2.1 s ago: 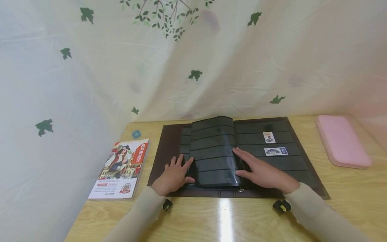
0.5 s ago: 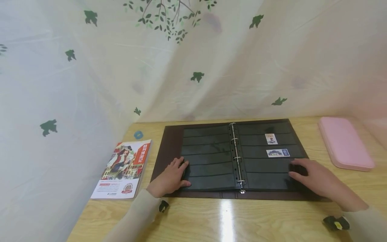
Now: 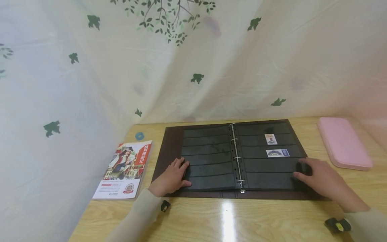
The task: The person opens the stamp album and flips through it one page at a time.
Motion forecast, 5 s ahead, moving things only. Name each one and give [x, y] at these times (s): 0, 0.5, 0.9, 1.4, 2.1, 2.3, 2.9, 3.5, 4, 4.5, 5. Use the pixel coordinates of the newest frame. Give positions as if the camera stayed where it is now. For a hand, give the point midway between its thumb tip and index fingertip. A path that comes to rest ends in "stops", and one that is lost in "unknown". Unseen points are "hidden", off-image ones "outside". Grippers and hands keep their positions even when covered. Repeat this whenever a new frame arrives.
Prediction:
black album page with two white stamps: [272, 156] [272, 156] [272, 156] [270, 155] [259, 154] [256, 150] [249, 137] [241, 137] [223, 137] [211, 147] [215, 153]
right hand: [296, 167] [294, 166] [294, 165] [289, 164] [271, 157] [270, 154] [260, 138] [249, 142] [237, 156] [229, 172] [227, 176]

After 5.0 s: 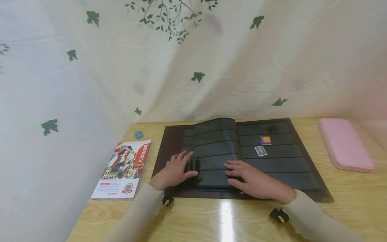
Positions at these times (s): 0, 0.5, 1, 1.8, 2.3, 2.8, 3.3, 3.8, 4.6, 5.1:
black album page with two white stamps: [216, 153] [216, 153] [215, 154] [209, 156] [208, 160] stops
black album page with orange-purple stamp: [275, 156] [275, 156] [275, 156] [275, 156] [275, 156] [275, 156] [275, 156] [275, 156] [270, 159] [266, 157]
left hand: [195, 161] [200, 167] [197, 167] [190, 171] [193, 171] [193, 172] unknown
right hand: [227, 176] [234, 165] [235, 161] [230, 164] [235, 160] [265, 157] [291, 162] [292, 161] [295, 153] [289, 149]

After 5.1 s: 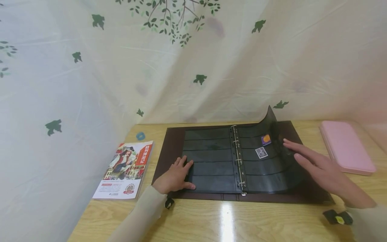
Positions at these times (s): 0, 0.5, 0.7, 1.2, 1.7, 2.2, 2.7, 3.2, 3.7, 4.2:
black album page with orange-purple stamp: [269, 155] [264, 150] [261, 147] [253, 141] [243, 140] [222, 138] [214, 151] [217, 155] stops
right hand: [290, 150] [283, 143] [277, 139] [269, 134] [253, 141] [238, 157] [231, 172] [229, 175] [237, 167] [234, 167]

